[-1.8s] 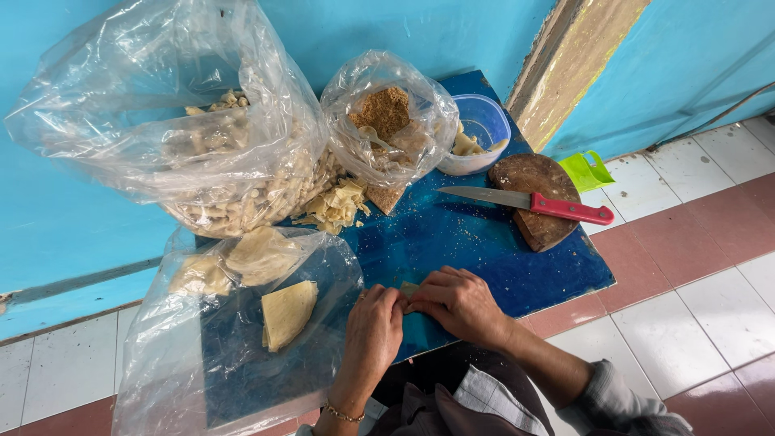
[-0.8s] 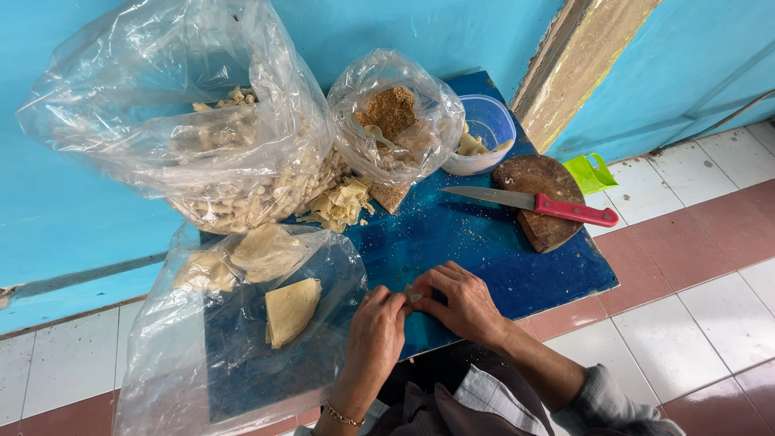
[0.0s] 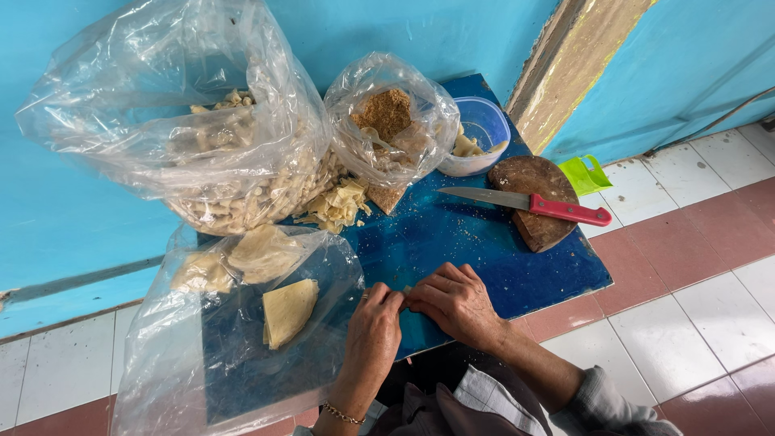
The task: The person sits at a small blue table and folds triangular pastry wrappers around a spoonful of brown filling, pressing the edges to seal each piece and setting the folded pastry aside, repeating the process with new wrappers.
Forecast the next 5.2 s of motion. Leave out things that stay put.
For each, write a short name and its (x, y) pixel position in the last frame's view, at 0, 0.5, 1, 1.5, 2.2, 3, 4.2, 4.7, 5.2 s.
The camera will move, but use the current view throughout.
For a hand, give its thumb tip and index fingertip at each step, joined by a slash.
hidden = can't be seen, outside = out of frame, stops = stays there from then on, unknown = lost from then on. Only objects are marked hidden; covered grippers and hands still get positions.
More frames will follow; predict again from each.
triangular pastry wrapper: hidden hidden hidden hidden hidden hidden (303, 304) (306, 291) (378, 243)
large clear plastic bag of rolled pastries: (197, 120) (197, 120) (197, 120) (197, 120) (197, 120) (222, 119) (206, 127) stops
left hand: (398, 307)/(402, 300) (402, 304)/(404, 291) (399, 296)/(401, 279) (341, 305)/(348, 310) (200, 252)/(203, 228) (230, 132)/(208, 103) (264, 292)/(259, 278) (324, 317)/(313, 302) (311, 326)/(299, 311)
right hand: (412, 310)/(412, 298) (415, 304)/(414, 293) (417, 297)/(409, 279) (384, 281)/(367, 277) (294, 177)/(283, 169) (241, 111)/(250, 111) (327, 310)/(315, 296) (305, 276)/(305, 270) (384, 225)/(381, 228)

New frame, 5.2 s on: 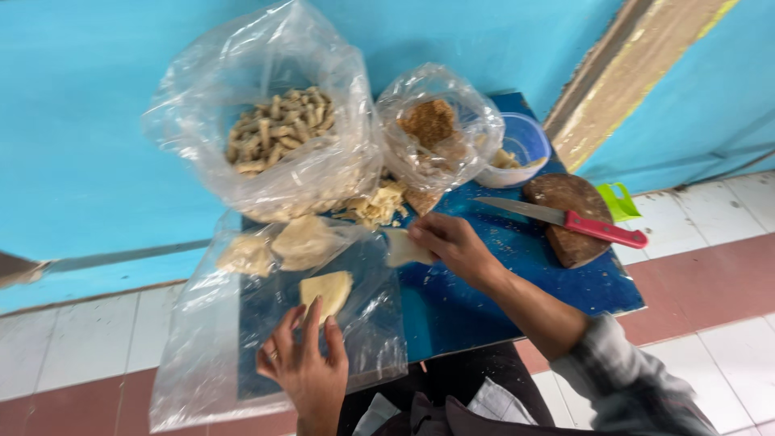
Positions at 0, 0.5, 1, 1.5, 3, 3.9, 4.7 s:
triangular pastry wrapper: (406, 247) (439, 316) (440, 321) (442, 326) (442, 321) (441, 320) (453, 324)
left hand: (333, 321)/(324, 304) (418, 334)/(417, 320) (419, 337)/(424, 312) (421, 344)/(427, 320) (422, 335)/(424, 314) (424, 336)/(425, 316) (430, 339)/(431, 321)
right hand: (413, 230)/(410, 232) (443, 359)/(440, 326) (489, 184)/(490, 165) (477, 163)/(485, 152) (462, 321)/(436, 304) (473, 327)/(438, 306) (429, 152)/(429, 144)

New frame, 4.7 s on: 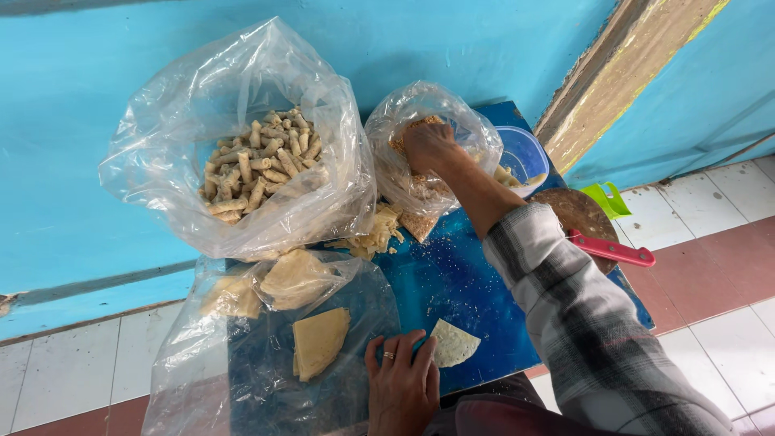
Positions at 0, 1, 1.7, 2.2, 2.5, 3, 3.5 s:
triangular pastry wrapper: (453, 344) (445, 338) (438, 333) (438, 336) stops
small translucent plastic spoon: hidden (421, 160) (444, 328) (443, 335) (444, 339) (426, 244) (409, 157)
left hand: (430, 361)/(430, 342) (419, 352)/(428, 339) (429, 352)/(419, 309) (419, 349)/(416, 320) (409, 361)/(401, 342) (419, 359)/(414, 355) (424, 360)/(416, 336)
right hand: (420, 162)/(419, 153) (444, 156)/(440, 155) (471, 336)/(466, 319) (482, 349)/(468, 329) (487, 350)/(470, 330) (437, 135)/(417, 109) (456, 344)/(465, 336)

